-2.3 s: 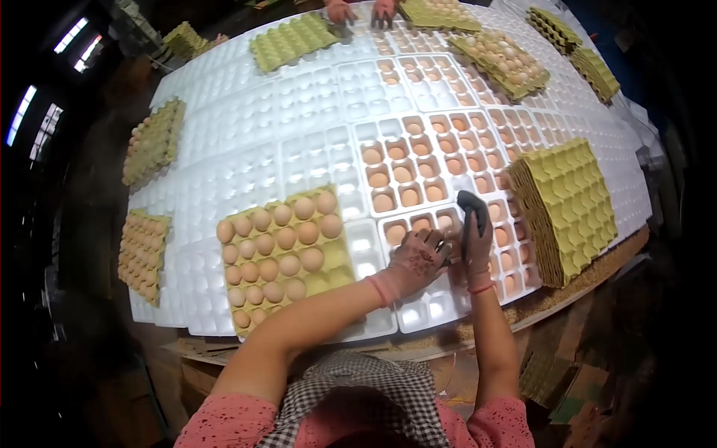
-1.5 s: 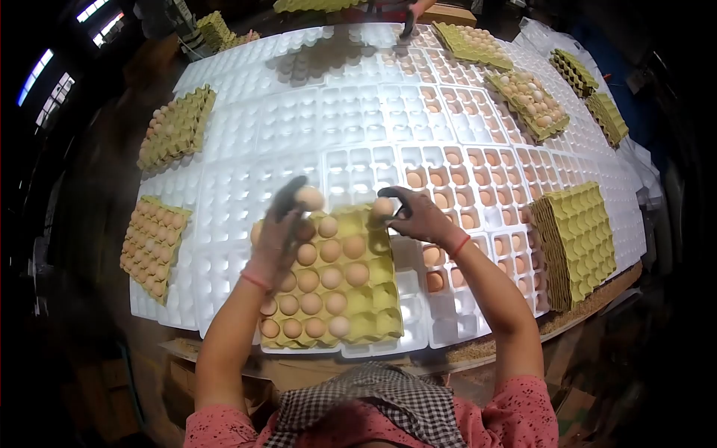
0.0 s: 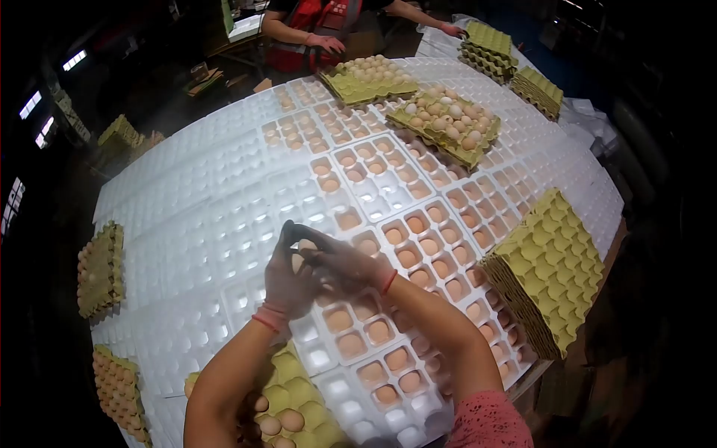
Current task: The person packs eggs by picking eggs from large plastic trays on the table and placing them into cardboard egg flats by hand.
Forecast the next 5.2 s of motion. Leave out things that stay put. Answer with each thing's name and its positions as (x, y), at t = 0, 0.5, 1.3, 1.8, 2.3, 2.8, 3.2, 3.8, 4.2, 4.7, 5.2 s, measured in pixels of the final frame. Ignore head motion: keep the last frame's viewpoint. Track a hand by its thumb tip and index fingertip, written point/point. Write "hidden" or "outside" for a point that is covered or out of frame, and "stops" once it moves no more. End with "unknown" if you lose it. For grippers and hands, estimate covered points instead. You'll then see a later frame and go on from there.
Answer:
left hand: (316, 262)/(288, 221) (299, 280)/(292, 249) (207, 402)/(198, 381) (224, 424)/(210, 395) (240, 328)/(240, 315) (150, 387)/(141, 370) (210, 429)/(203, 410) (211, 442)/(203, 423) (211, 350)/(207, 331) (205, 397)/(191, 371) (200, 444)/(197, 429)
right hand: (311, 251)/(302, 227) (457, 153)/(460, 140) (237, 404)/(234, 382) (230, 400)/(223, 380) (256, 299)/(263, 279) (186, 400)/(174, 389) (207, 436)/(205, 419) (241, 427)/(243, 415) (237, 296)/(245, 284) (282, 419)/(266, 410) outside/(282, 441)

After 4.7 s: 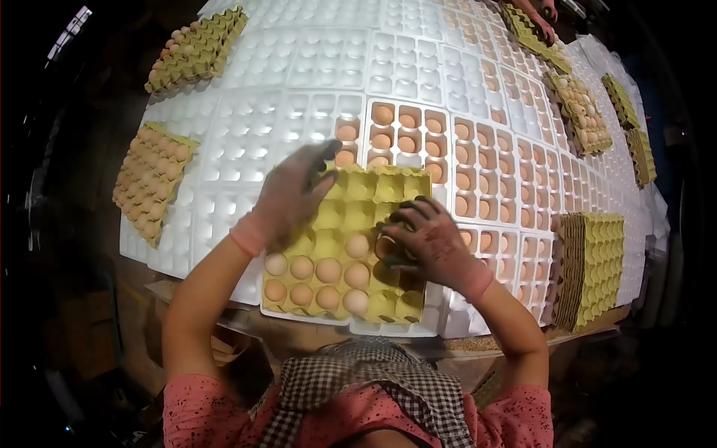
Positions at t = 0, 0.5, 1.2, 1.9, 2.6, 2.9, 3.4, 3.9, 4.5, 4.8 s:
yellow-green cardboard egg flat: (350, 243) (350, 243) (350, 243) (350, 243) (350, 243) (350, 243) (350, 243) (350, 243) (389, 245) (608, 261)
brown egg: hidden hidden hidden (334, 312) (235, 280) (263, 289) (315, 287) (468, 203) hidden hidden
left hand: (333, 179)/(337, 144) (291, 236)/(295, 216) (413, 330)/(437, 301) (460, 351)/(482, 334) (250, 296)/(236, 275) (276, 315)/(272, 297) (317, 308)/(325, 274) (471, 223)/(474, 209) (322, 240)/(316, 204) (594, 330)/(617, 299)
right hand: (404, 236)/(396, 219) (365, 290)/(371, 267) (470, 315)/(484, 293) (506, 318)/(507, 304) (311, 276)/(310, 255) (278, 273)/(276, 249) (441, 278)/(453, 257) (438, 328)/(451, 312) (457, 300)/(473, 270) (636, 306)/(642, 289)

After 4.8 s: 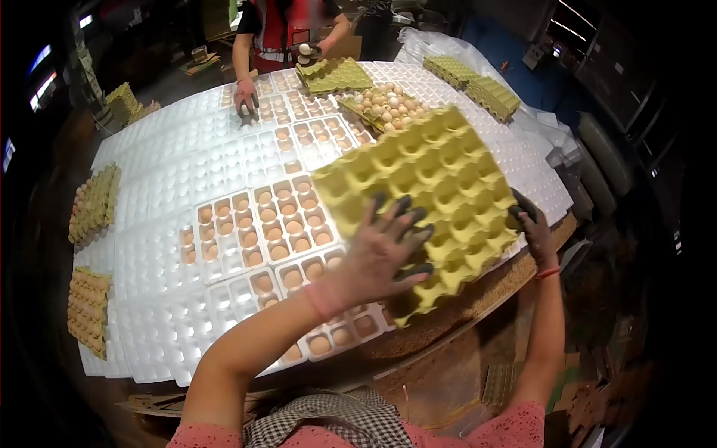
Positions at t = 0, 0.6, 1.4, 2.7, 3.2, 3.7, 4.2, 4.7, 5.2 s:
yellow-green cardboard egg flat: (423, 207) (455, 227) (400, 200) stops
yellow-green cardboard egg flat: (88, 310) (88, 310) (88, 310) (79, 310) (92, 307) (110, 327) (160, 333) stops
left hand: (420, 275)/(425, 229) (439, 266)/(408, 242) (218, 378)/(191, 354) (87, 326)/(74, 309) (72, 290)/(75, 288) (80, 331)/(83, 315) (72, 340)/(64, 334) (78, 342)/(66, 333) (166, 384)/(158, 363)
right hand: (515, 213)/(511, 194) (512, 227)/(503, 224) (445, 260)/(459, 239) (112, 359)/(109, 336) (78, 330)/(89, 314) (118, 348)/(124, 331) (114, 375)/(102, 359) (108, 377)/(100, 353) (159, 363)/(152, 345)

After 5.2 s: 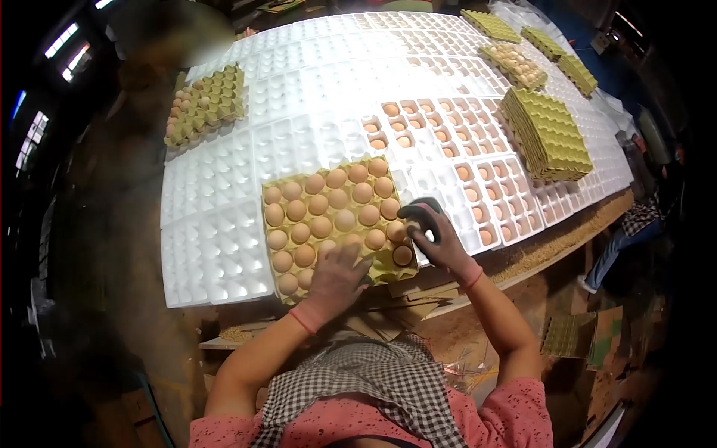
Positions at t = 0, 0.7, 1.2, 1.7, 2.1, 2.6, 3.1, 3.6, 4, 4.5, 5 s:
brown egg: (378, 167) (378, 167) (378, 165) (379, 162) (380, 161) (405, 150) (391, 134) (484, 154) hidden hidden hidden
left hand: (363, 284)/(367, 253) (355, 262)/(359, 238) (420, 154)/(415, 138) (399, 108)/(395, 97) (349, 170)/(360, 143) (337, 163)/(339, 158) (397, 170)/(397, 134) (426, 141)/(426, 116) (503, 135)/(506, 103) (415, 110)/(406, 102) (440, 77)/(441, 64)
right hand: (401, 241)/(396, 217) (374, 209)/(377, 190) (429, 146)/(432, 138) (443, 140)/(438, 130) (390, 152)/(378, 146) (418, 141)/(403, 146) (397, 133)/(385, 130) (485, 155)/(494, 141) (524, 131)/(500, 114) (523, 56)/(524, 59) (513, 49)/(515, 46)

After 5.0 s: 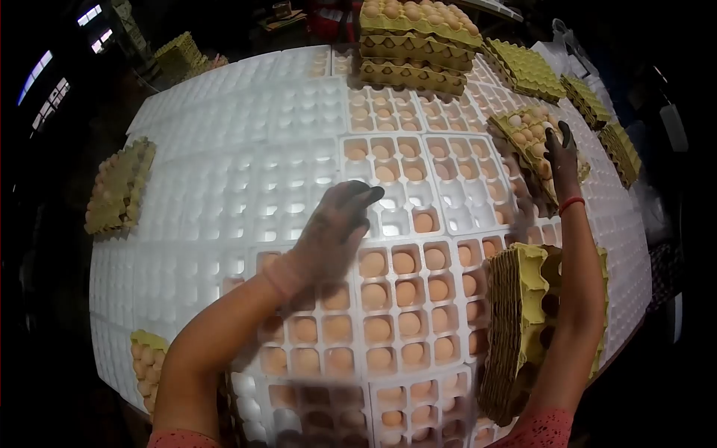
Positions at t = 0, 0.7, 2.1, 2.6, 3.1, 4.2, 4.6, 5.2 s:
brown egg: hidden hidden (127, 367) (117, 346) (109, 385) (137, 359) (169, 289) (192, 292)
left hand: (355, 227)/(367, 194) (82, 355)/(74, 338) (133, 378)/(129, 359) (110, 348)/(108, 332) (107, 385)/(108, 380) (129, 371)/(124, 348) (165, 303)/(160, 279) (149, 287)/(142, 262)
right hand: (550, 135)/(554, 126) (181, 388)/(169, 373) (558, 169)/(574, 161) (544, 135)/(544, 132) (204, 398)/(189, 381) (207, 447)/(202, 432) (178, 324)/(189, 300) (169, 415)/(163, 400)

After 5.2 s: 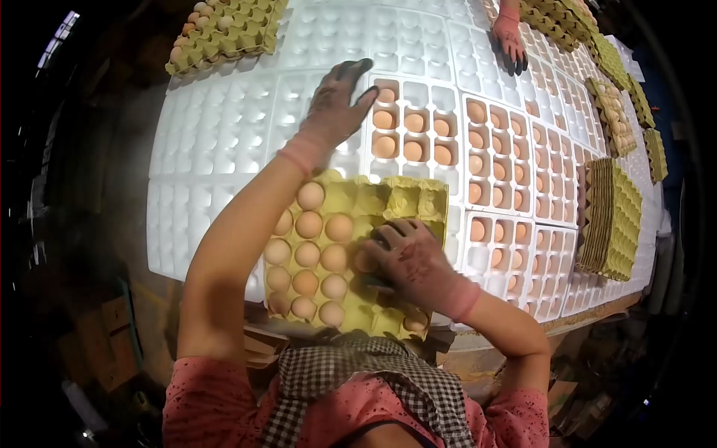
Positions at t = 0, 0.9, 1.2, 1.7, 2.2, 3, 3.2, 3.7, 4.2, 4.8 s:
pale brown egg: (416, 321) (397, 285) (480, 281) (535, 310) (655, 206) hidden hidden hidden hidden hidden
left hand: (373, 94)/(369, 64) (326, 281)/(335, 256) (365, 296)/(377, 259) (482, 303)/(492, 288) (565, 253)/(567, 244) (549, 238)/(550, 225) (560, 250)/(557, 240) (479, 237)/(481, 208) (285, 301)/(287, 277) (291, 272)/(291, 249)
right hand: (372, 271)/(367, 248) (390, 317)/(394, 276) (463, 297)/(479, 268) (536, 305)/(548, 292) (667, 202)/(662, 193) (588, 75)/(585, 73) (613, 102)/(605, 85) (570, 295)/(567, 275) (334, 306)/(324, 290) (307, 323)/(305, 304)

